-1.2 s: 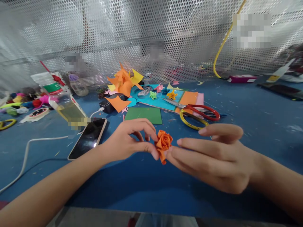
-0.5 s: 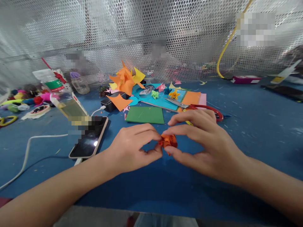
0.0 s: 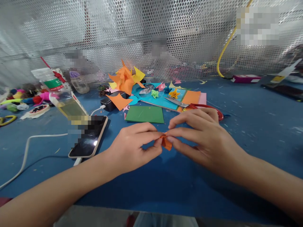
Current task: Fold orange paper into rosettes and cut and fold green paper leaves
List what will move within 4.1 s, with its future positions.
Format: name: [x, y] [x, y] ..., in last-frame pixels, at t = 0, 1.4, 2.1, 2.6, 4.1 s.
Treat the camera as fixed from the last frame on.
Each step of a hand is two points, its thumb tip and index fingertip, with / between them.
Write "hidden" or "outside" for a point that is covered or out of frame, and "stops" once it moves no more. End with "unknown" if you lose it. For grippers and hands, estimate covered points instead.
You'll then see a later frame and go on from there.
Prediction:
orange paper rosette: [166, 142] [164, 130] [159, 128] [153, 123] [159, 90]
left hand: [161, 140]/[166, 141] [155, 129]/[159, 126] [161, 133]/[159, 118] [159, 120]/[154, 116] [144, 111]/[142, 108]
right hand: [169, 136]/[168, 140] [172, 128]/[162, 115] [163, 130]/[159, 119] [160, 136]/[163, 112] [158, 126]/[155, 120]

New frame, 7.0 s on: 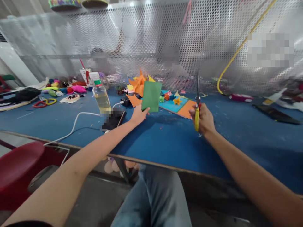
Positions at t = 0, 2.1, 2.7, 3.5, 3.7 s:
green paper sheet: [151, 96] [154, 73] [151, 81] [159, 124] [159, 124]
large scissors with red and yellow handles: [197, 108] hidden [183, 113] [195, 110] [197, 112]
left hand: [150, 108]/[149, 106] [151, 90]/[150, 89] [143, 91]/[152, 95] [122, 117]/[113, 112] [121, 116]/[109, 112]

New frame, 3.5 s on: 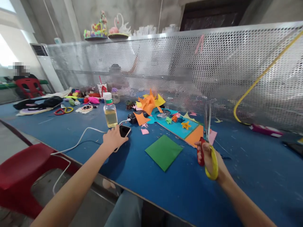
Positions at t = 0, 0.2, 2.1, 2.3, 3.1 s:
green paper sheet: [164, 152] [164, 152] [167, 152] [168, 152] [192, 137]
large scissors with red and yellow handles: [207, 145] [210, 147] [208, 145] [206, 146] [229, 156]
left hand: [128, 137]/[120, 129] [126, 136]/[116, 129] [161, 153]/[154, 147] [163, 147]/[156, 145] [179, 149]/[178, 154]
right hand: [203, 142]/[195, 145] [202, 142]/[196, 146] [200, 144]/[195, 145] [200, 144]/[195, 144] [200, 153]/[197, 146]

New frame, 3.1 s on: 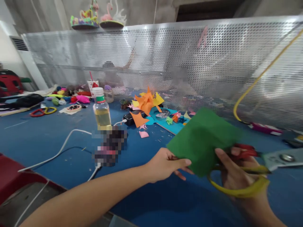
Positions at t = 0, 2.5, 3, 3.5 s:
green paper sheet: [204, 141] [174, 148] stops
large scissors with red and yellow handles: [258, 166] hidden hidden [249, 165]

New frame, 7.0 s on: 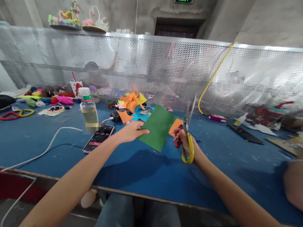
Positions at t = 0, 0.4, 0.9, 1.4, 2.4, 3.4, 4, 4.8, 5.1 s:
green paper sheet: [158, 128] [149, 145] [158, 163] [160, 163] [152, 156] [156, 167] [149, 148] [147, 153] [147, 153]
large scissors with red and yellow handles: [187, 131] [183, 134] [161, 120] [146, 130] [150, 128] [156, 120] [158, 126] [152, 137] [155, 131]
left hand: [147, 129]/[142, 128] [148, 132]/[147, 135] [151, 158]/[149, 151] [160, 165]/[149, 153] [158, 166]/[149, 154] [146, 157]/[150, 146] [165, 164]/[164, 161] [179, 210]/[166, 168] [179, 210]/[167, 169]
right hand: [180, 129]/[173, 133] [175, 134]/[177, 135] [159, 126]/[162, 123] [144, 135]/[149, 132] [151, 133]/[154, 129] [157, 124]/[160, 121] [160, 130]/[162, 128] [155, 141]/[157, 137] [157, 134]/[158, 131]

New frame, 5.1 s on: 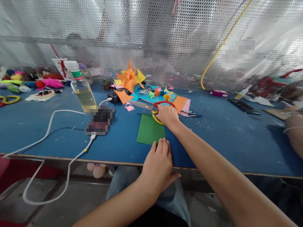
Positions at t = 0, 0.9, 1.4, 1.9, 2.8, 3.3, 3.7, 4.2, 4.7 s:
green paper sheet: [151, 130] [151, 125] [146, 122] [140, 122] [140, 122] [148, 122] [148, 126] [159, 92] [146, 82]
large scissors with red and yellow handles: [155, 109] [164, 97] [155, 107] [152, 116] [153, 105] [164, 98] [174, 104] [178, 101] [182, 98]
left hand: [181, 173]/[170, 141] [171, 134]/[158, 124] [143, 134]/[150, 134] [164, 145]/[161, 140] [164, 149]/[161, 144] [159, 131]/[152, 117] [155, 129]/[150, 117] [153, 94]/[153, 93] [139, 86]/[136, 85]
right hand: [158, 111]/[159, 109] [165, 101]/[166, 100] [155, 109]/[158, 108] [155, 117]/[157, 117] [153, 107]/[157, 105] [161, 100]/[164, 104] [168, 104]/[170, 109] unknown

